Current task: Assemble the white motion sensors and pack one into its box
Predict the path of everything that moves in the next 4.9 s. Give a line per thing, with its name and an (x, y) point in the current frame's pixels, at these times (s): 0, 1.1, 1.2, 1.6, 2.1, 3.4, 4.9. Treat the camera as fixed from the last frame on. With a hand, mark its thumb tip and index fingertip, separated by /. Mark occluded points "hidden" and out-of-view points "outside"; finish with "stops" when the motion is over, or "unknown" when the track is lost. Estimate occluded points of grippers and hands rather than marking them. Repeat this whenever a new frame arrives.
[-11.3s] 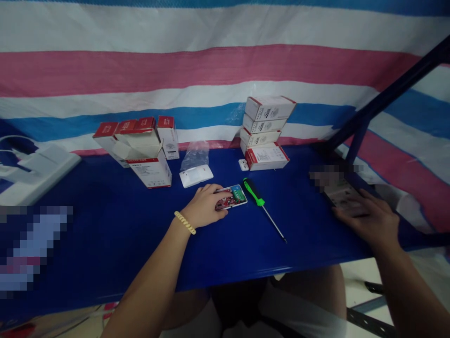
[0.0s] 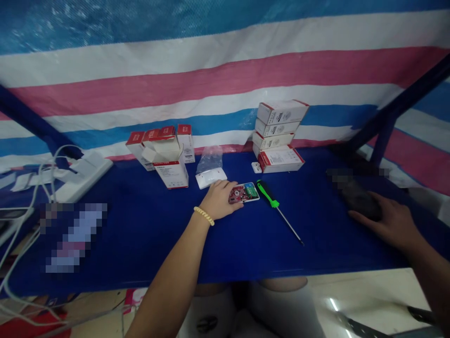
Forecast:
right hand: (349, 208)/(362, 192) (351, 211)/(372, 194) (355, 212)/(374, 199) (358, 211)/(379, 205) (349, 210)/(377, 195) (356, 213)/(365, 205) (348, 209)/(357, 194)

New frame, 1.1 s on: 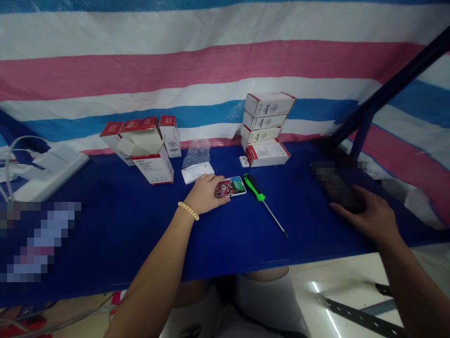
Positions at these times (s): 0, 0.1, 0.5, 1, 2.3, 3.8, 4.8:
right hand: (331, 202)/(350, 185) (334, 202)/(351, 190) (337, 202)/(355, 195) (329, 201)/(354, 186) (335, 204)/(343, 195) (328, 200)/(337, 186) (329, 198)/(357, 184)

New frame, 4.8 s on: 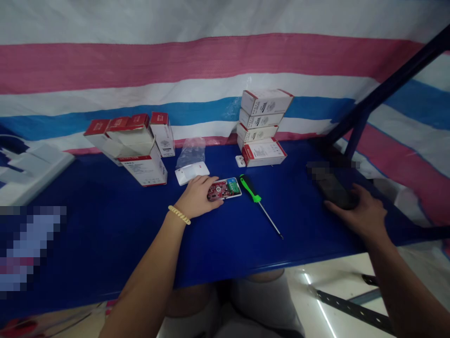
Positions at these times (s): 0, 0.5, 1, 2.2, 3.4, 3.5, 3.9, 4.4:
left hand: (221, 200)/(218, 177) (221, 200)/(218, 178) (221, 200)/(218, 178) (221, 201)/(219, 178) (185, 321)/(185, 300) unknown
right hand: (324, 199)/(351, 184) (327, 198)/(352, 194) (331, 198)/(349, 197) (328, 204)/(338, 195) (325, 204)/(337, 185) (325, 202)/(336, 186) (325, 202)/(336, 189) (327, 204)/(335, 190)

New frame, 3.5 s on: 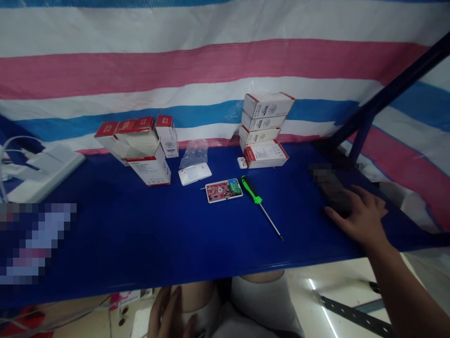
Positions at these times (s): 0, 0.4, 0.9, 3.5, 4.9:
black smartphone: (333, 190) (333, 190) (333, 190) (345, 188) (342, 187)
right hand: (327, 205)/(339, 189) (327, 204)/(339, 192) (329, 206)/(338, 193) (336, 205)/(367, 185) (335, 205)/(373, 186)

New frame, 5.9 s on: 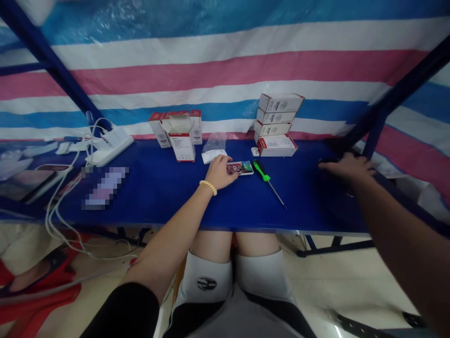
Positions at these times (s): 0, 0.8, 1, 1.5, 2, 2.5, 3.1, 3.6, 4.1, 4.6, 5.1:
sensor base with red circuit board: (240, 168) (240, 166) (238, 166) (232, 171) (234, 173) (234, 173) (234, 172) (236, 169) (240, 165) (233, 166) (232, 157)
white sensor cover: (214, 156) (214, 156) (214, 156) (219, 151) (234, 161) (234, 162) (237, 163) (238, 159) (235, 161) (231, 160) (232, 152)
green and black screwdriver: (269, 182) (262, 157) (266, 160) (276, 171) stops
left hand: (236, 171)/(232, 159) (235, 178)/(233, 162) (234, 170)/(231, 156) (219, 157)/(213, 146) (237, 169)/(235, 152) (236, 173)/(232, 148) (230, 176)/(226, 142) (233, 173)/(225, 136) (233, 172)/(226, 137) (230, 166)/(226, 150) (227, 153)/(225, 148)

